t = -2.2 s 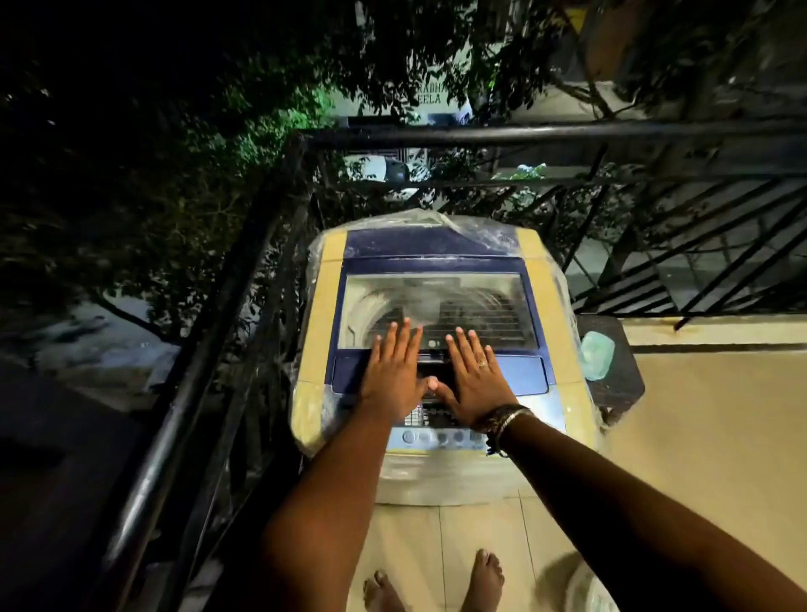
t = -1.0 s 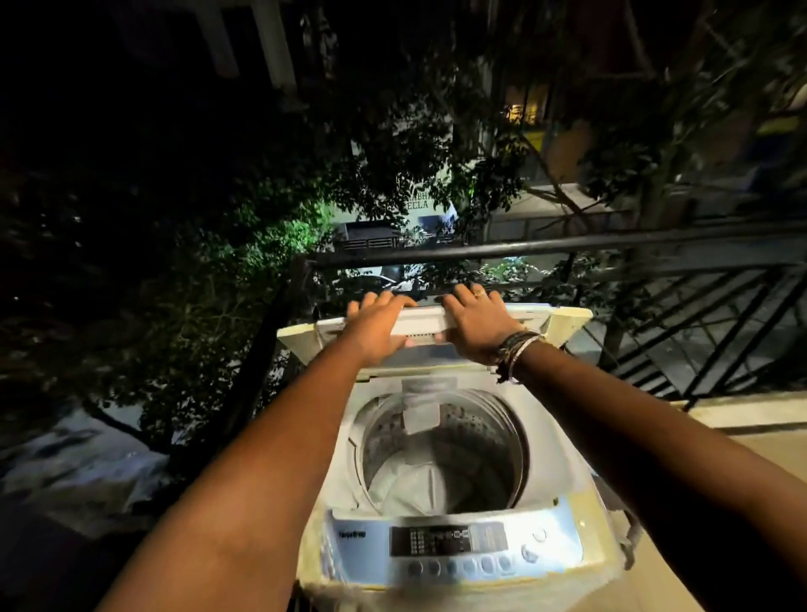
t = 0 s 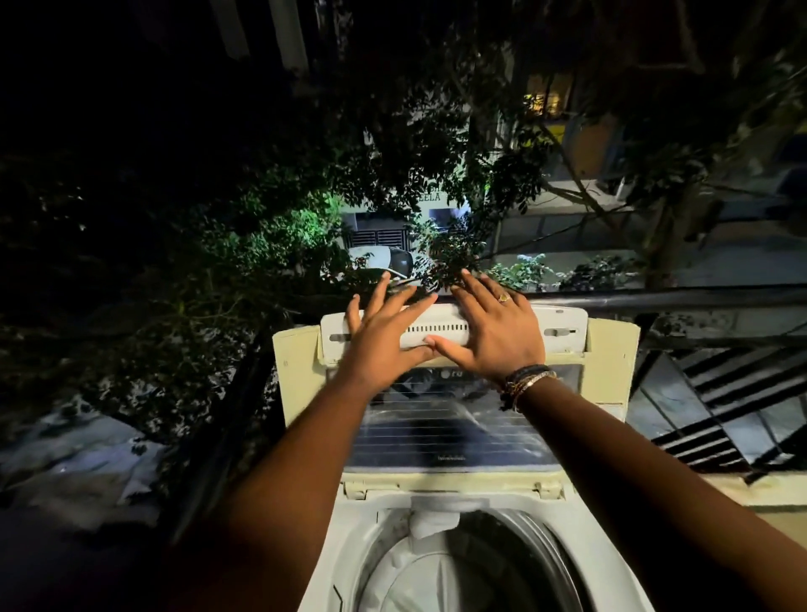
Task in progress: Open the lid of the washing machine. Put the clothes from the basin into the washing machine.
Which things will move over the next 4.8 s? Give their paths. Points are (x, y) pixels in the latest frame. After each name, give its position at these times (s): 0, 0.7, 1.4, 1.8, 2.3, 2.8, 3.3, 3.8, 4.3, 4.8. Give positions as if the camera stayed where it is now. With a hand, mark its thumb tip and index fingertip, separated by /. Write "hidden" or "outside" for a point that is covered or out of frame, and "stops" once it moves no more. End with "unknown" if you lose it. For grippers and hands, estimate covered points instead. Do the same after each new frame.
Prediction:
washing machine lid: (451, 401) (460, 400) (454, 394) (432, 388) stops
left hand: (434, 346)/(430, 291) (435, 354)/(428, 302) (426, 393)/(410, 320) (463, 501)/(453, 423) outside/(524, 593) outside outside outside outside outside
right hand: (432, 336)/(459, 287) (432, 346)/(470, 320) (496, 394)/(524, 307) (538, 496)/(566, 397) outside/(645, 605) outside outside outside outside outside

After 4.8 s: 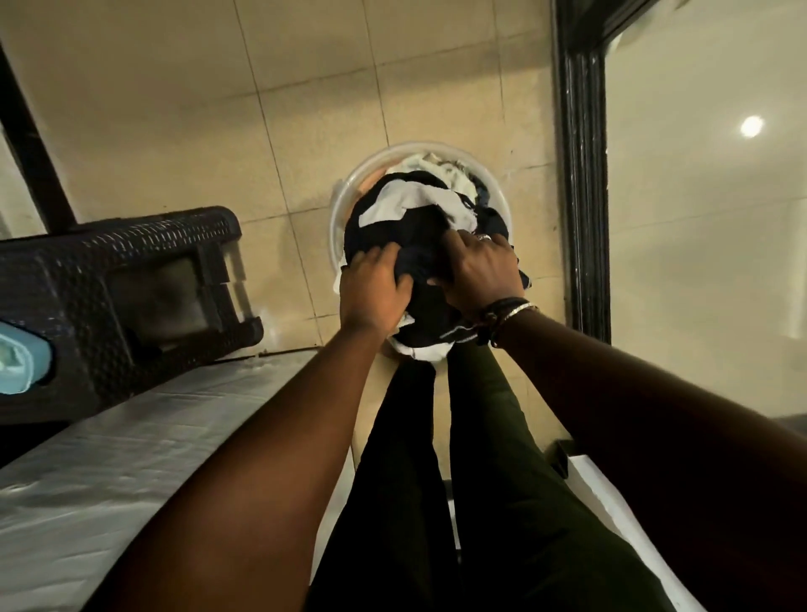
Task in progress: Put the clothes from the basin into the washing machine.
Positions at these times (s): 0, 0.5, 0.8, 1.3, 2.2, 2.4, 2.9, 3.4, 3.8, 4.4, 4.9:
dark shorts with white trim: (426, 271) (439, 263) (446, 296) (456, 477) hidden hidden hidden outside outside outside outside
left hand: (402, 276)/(394, 253) (383, 259)/(390, 249) (380, 244)/(372, 256) (400, 363)/(322, 216) unknown
right hand: (435, 285)/(453, 250) (492, 245)/(489, 223) (504, 256)/(538, 262) unknown

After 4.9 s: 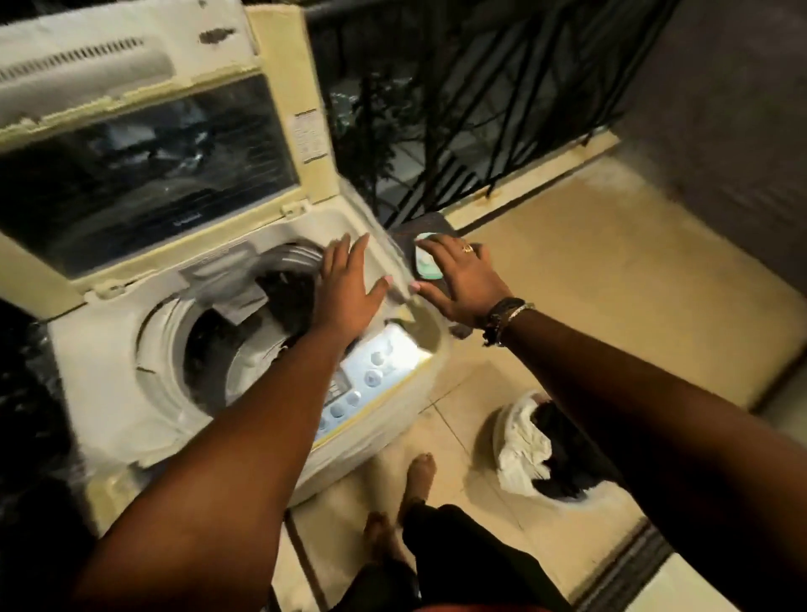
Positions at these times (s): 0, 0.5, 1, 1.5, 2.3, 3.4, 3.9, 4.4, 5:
black trousers: (567, 452) (567, 452) (567, 452) (574, 450) (687, 420) (643, 312) (547, 5) hidden hidden
left hand: (387, 278)/(363, 238) (583, 409)/(591, 355) (597, 448)/(606, 397) (579, 455)/(576, 415) (689, 355)/(676, 368) (591, 246)/(594, 182) outside unknown
right hand: (412, 282)/(420, 242) (637, 427)/(661, 388) (620, 459)/(654, 436) (594, 455)/(601, 446) (746, 388)/(720, 399) outside outside unknown

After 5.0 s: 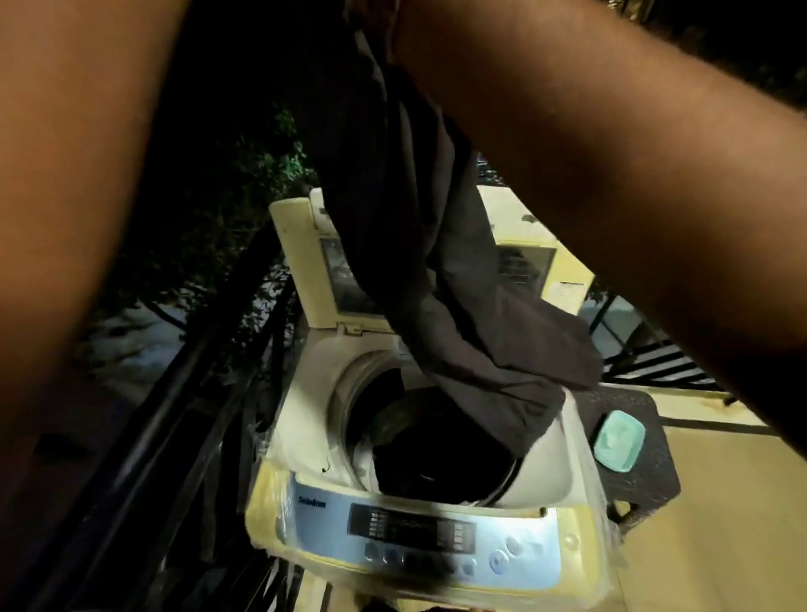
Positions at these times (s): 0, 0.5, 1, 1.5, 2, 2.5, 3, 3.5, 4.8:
black trousers: hidden hidden (396, 355) (418, 407) (413, 425) (411, 429) (421, 463) stops

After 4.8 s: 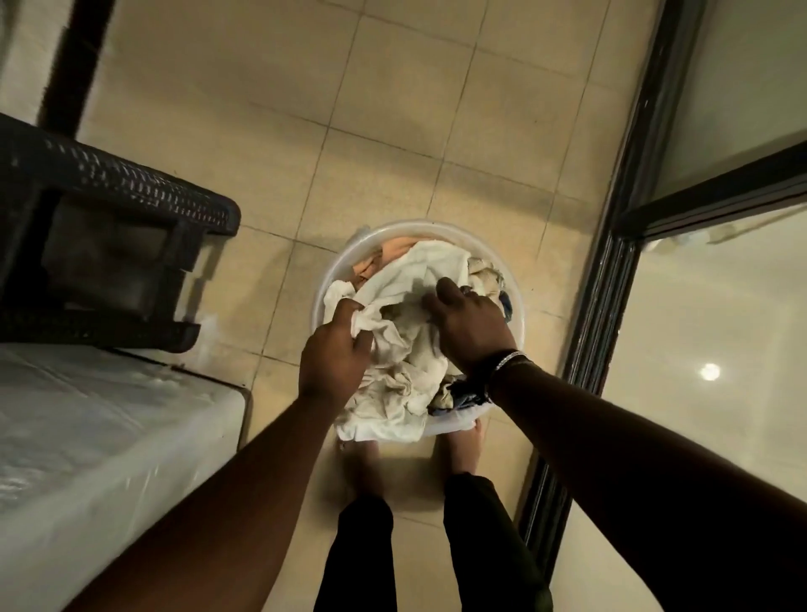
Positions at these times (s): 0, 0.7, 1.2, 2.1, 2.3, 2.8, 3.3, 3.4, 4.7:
off-white garment: (401, 341) (386, 380) (270, 402) hidden hidden hidden outside outside outside
left hand: (364, 328)/(358, 304) (316, 366)/(322, 379) unknown
right hand: (442, 331)/(433, 306) (477, 346)/(527, 336) (554, 492)/(563, 320) unknown

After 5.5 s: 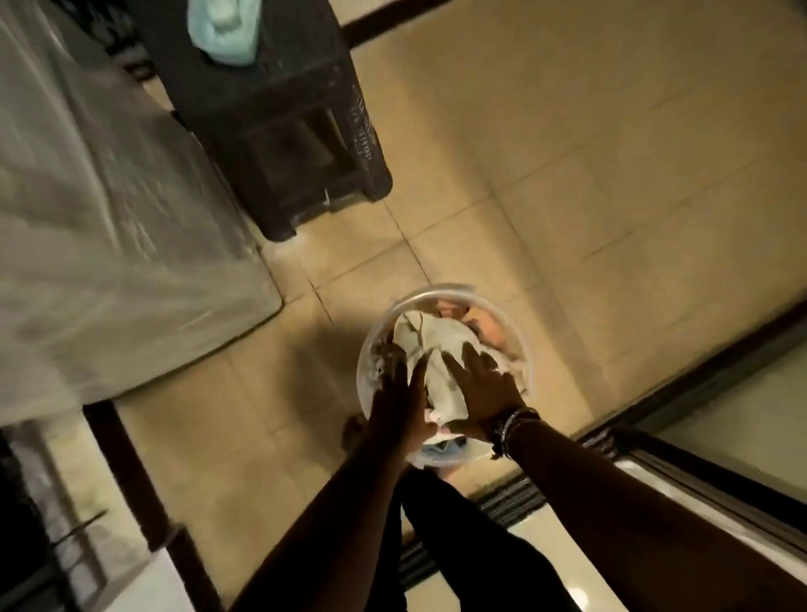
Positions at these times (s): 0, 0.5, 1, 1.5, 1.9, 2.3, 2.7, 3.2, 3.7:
white towel bunched with checkered cloth: (439, 360) (433, 358) (422, 376) (394, 421) (321, 383) (215, 265) outside hidden hidden
left hand: (442, 423)/(422, 350) (443, 392)/(427, 365) (433, 401)/(412, 357) (421, 445)/(405, 378) (356, 410)/(341, 339) (282, 289)/(246, 245) outside unknown
right hand: (444, 430)/(447, 350) (451, 396)/(444, 356) (444, 420)/(439, 362) (422, 461)/(411, 373) (366, 426)/(350, 326) (294, 315)/(264, 220) outside unknown

